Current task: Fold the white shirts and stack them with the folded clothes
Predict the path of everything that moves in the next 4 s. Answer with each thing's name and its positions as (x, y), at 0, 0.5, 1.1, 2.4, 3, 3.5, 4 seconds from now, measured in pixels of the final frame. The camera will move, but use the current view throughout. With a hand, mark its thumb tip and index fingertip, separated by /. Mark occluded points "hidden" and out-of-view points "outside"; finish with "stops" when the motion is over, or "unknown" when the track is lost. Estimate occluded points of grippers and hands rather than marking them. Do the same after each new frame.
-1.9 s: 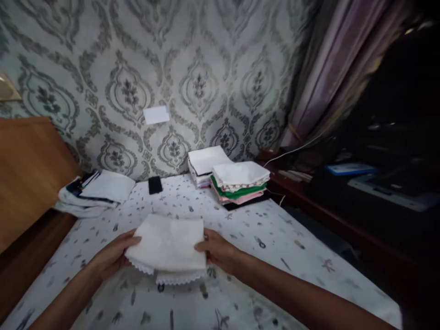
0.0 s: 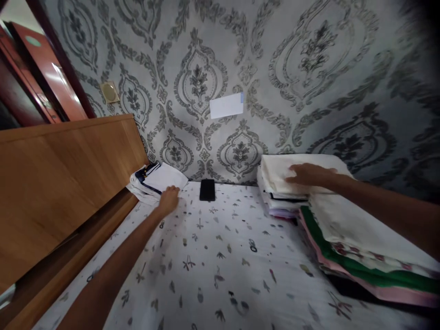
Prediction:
white T-shirt: (167, 178) (168, 179) (174, 276) (232, 284) (222, 314) outside (210, 257)
left hand: (178, 198)/(183, 194) (167, 190)/(167, 192) outside (165, 307)/(173, 264) (115, 236)/(119, 233) (160, 302)/(162, 294) (139, 207)/(136, 207)

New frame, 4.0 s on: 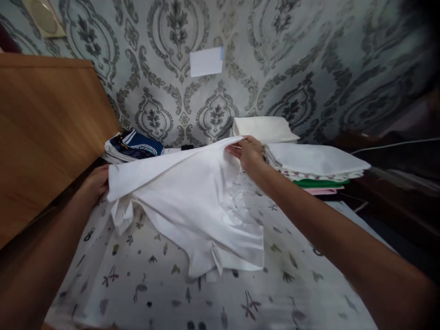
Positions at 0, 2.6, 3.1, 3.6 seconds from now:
white T-shirt: (196, 202) (190, 248) (178, 231) hidden
left hand: (126, 169)/(123, 170) (123, 225)/(134, 217) (120, 176)/(118, 178) unknown
right hand: (233, 141)/(236, 139) (252, 207)/(251, 202) (242, 183)/(244, 184) unknown

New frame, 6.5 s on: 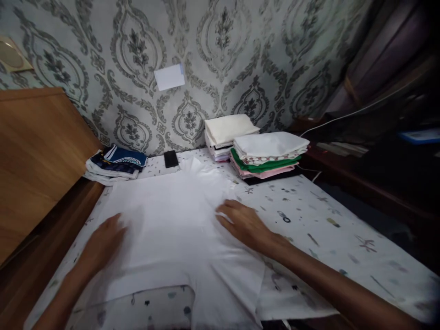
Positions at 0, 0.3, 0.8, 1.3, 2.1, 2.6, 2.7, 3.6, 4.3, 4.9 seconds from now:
white T-shirt: (177, 237) (177, 237) (177, 237) (177, 237) (169, 231) (167, 230) (167, 230) (173, 228) (170, 234) (170, 237)
left hand: (121, 228)/(119, 217) (173, 198)/(173, 188) (127, 193)/(124, 187) (116, 244)/(114, 231) outside/(207, 312) (175, 256)/(180, 243) (168, 234)/(172, 217) (129, 182)/(132, 183) (120, 202)/(123, 203) (112, 204)/(116, 204)
right hand: (219, 215)/(216, 215) (184, 196)/(181, 188) (210, 181)/(209, 175) (200, 241)/(191, 225) (241, 319)/(224, 314) (222, 249)/(220, 253) (213, 226)/(208, 226) unknown

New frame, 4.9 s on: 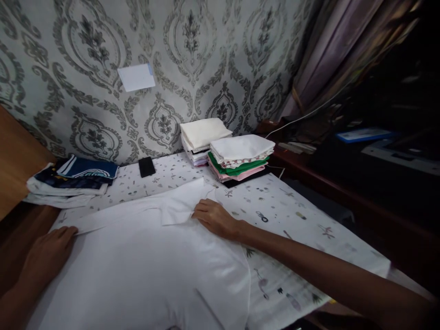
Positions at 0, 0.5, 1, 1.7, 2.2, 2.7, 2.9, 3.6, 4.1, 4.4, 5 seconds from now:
white T-shirt: (148, 264) (149, 266) (145, 262) (146, 260) (144, 267) (148, 271) (148, 270) (144, 270) (158, 267) (155, 264) (147, 271)
left hand: (67, 234)/(75, 232) (90, 230)/(95, 224) (173, 220)/(179, 220) (173, 223)/(175, 230) (176, 230)/(179, 222) (115, 229)/(122, 222) (66, 238)/(75, 236) (62, 248)/(66, 250) (71, 226)/(74, 224) (59, 224)/(62, 226) (87, 232)/(83, 221)
right hand: (195, 214)/(193, 221) (202, 211)/(198, 213) (200, 179)/(202, 183) (202, 176)/(200, 172) (198, 181)/(198, 175) (183, 229)/(179, 220) (190, 221)/(182, 222) (177, 208)/(180, 213) unknown

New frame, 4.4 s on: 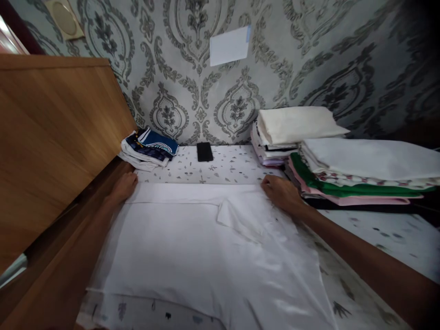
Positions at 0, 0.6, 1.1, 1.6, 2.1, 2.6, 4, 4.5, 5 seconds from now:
white T-shirt: (203, 249) (194, 253) (193, 244) (192, 251) (197, 253) (198, 253) (206, 253) (201, 226) (196, 225)
left hand: (135, 180)/(136, 183) (151, 195)/(149, 185) (241, 242)/(250, 224) (226, 227)/(229, 215) (211, 217)/(215, 218) (217, 235)/(220, 212) unknown
right hand: (265, 184)/(263, 186) (250, 203)/(242, 193) (275, 187)/(276, 192) (269, 194)/(263, 189) (246, 236)/(253, 238) (272, 240)/(263, 225) outside (270, 220)/(277, 227) (290, 223)/(283, 220)

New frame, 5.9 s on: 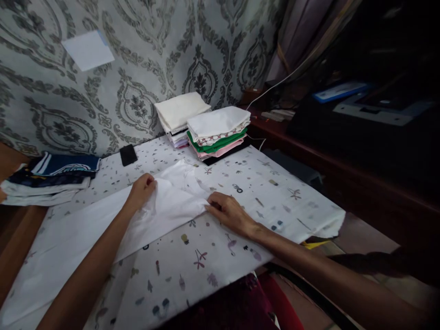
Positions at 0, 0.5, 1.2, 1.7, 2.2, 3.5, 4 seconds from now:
left hand: (154, 181)/(153, 183) (155, 177)/(154, 181) (149, 171)/(144, 172) (146, 182)/(140, 190) (141, 191)/(134, 193) (135, 207)/(130, 213) (134, 204)/(134, 193)
right hand: (206, 205)/(209, 209) (208, 202)/(211, 208) (210, 204)/(212, 209) (211, 204)/(213, 209) (210, 205)/(212, 211) (157, 179)/(156, 179) (162, 178)/(153, 169)

